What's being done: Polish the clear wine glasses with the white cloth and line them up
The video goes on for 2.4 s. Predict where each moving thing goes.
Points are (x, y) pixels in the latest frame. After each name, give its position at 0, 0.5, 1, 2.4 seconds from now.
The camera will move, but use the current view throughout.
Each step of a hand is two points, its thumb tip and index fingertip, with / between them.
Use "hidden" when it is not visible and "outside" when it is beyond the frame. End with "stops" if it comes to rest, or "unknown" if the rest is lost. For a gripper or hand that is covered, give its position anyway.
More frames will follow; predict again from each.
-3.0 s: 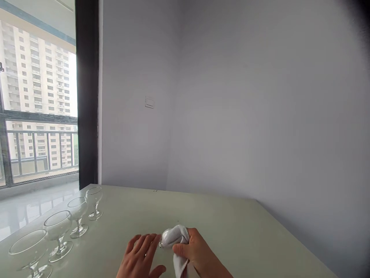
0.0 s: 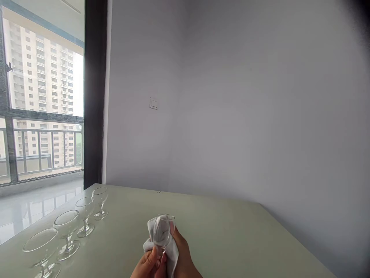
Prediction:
white cloth: hidden (171, 237) (164, 230) (172, 242)
clear wine glass: (161, 239) (159, 235) (154, 239) (139, 228)
left hand: (156, 247)/(162, 273) (157, 240)/(158, 227) (137, 236)/(153, 224) (140, 226)/(146, 224)

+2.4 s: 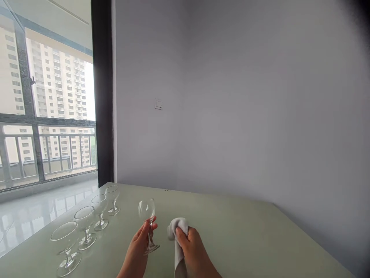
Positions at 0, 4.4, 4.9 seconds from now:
clear wine glass: (149, 224) (229, 209) (229, 209)

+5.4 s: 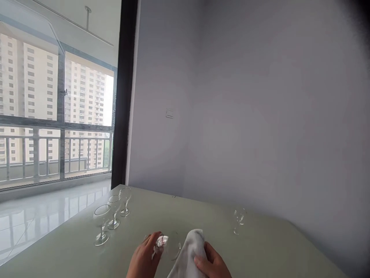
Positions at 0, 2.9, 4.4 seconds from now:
clear wine glass: (164, 245) outside (183, 242)
left hand: (161, 245)/(162, 240) outside (184, 246)/(189, 251)

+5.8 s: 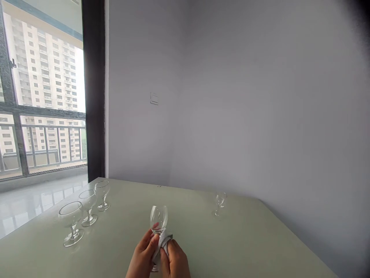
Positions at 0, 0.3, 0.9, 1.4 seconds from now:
white cloth: (165, 243) (171, 219) (154, 264) (146, 255)
clear wine glass: (158, 230) (164, 235) (160, 233) (146, 226)
left hand: (158, 232)/(159, 225) (158, 236)/(167, 240) (152, 235)/(161, 230) (149, 227)/(156, 232)
right hand: (164, 246)/(159, 242) (175, 233)/(168, 226) (163, 274)/(149, 270) (155, 264)/(143, 256)

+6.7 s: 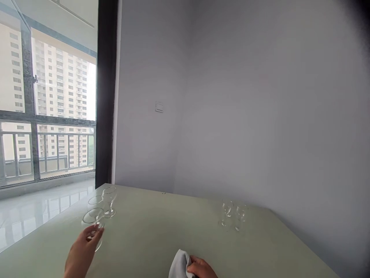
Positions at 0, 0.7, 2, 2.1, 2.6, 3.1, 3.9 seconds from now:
white cloth: (180, 266) (177, 240) (183, 253) (185, 252) (189, 253) (187, 255) (183, 264)
clear wine glass: (94, 227) (165, 236) (177, 249) (179, 241) (181, 249) (179, 253) (177, 261)
left hand: (105, 226)/(101, 227) (164, 234)/(167, 231) (168, 259)/(175, 235) (168, 245)/(175, 229) (171, 256)/(172, 248) (170, 256)/(169, 256) (172, 271)/(165, 275)
right hand: (190, 265)/(194, 269) (171, 255)/(174, 240) (186, 271)/(183, 267) (184, 256)/(182, 250) (190, 265)/(188, 255) (190, 270)/(186, 261) outside

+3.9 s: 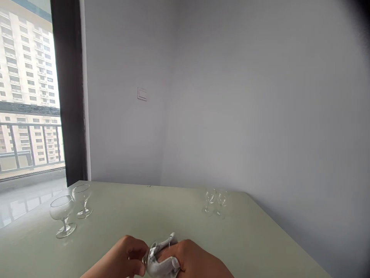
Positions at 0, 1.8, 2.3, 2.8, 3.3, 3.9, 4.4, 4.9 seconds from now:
white cloth: (162, 261) hidden (160, 240) (160, 259) (154, 251) (161, 249) (152, 251) (158, 250)
clear wine glass: (157, 259) (162, 237) (157, 236) (148, 231) (147, 228) (135, 225) (139, 229) (131, 229)
left hand: (151, 269)/(144, 274) (153, 244)/(158, 266) (146, 236)/(153, 257) (147, 233)/(151, 243) (149, 230)/(157, 227) (137, 224)/(146, 226) (146, 231)/(149, 237) (147, 233)/(148, 235)

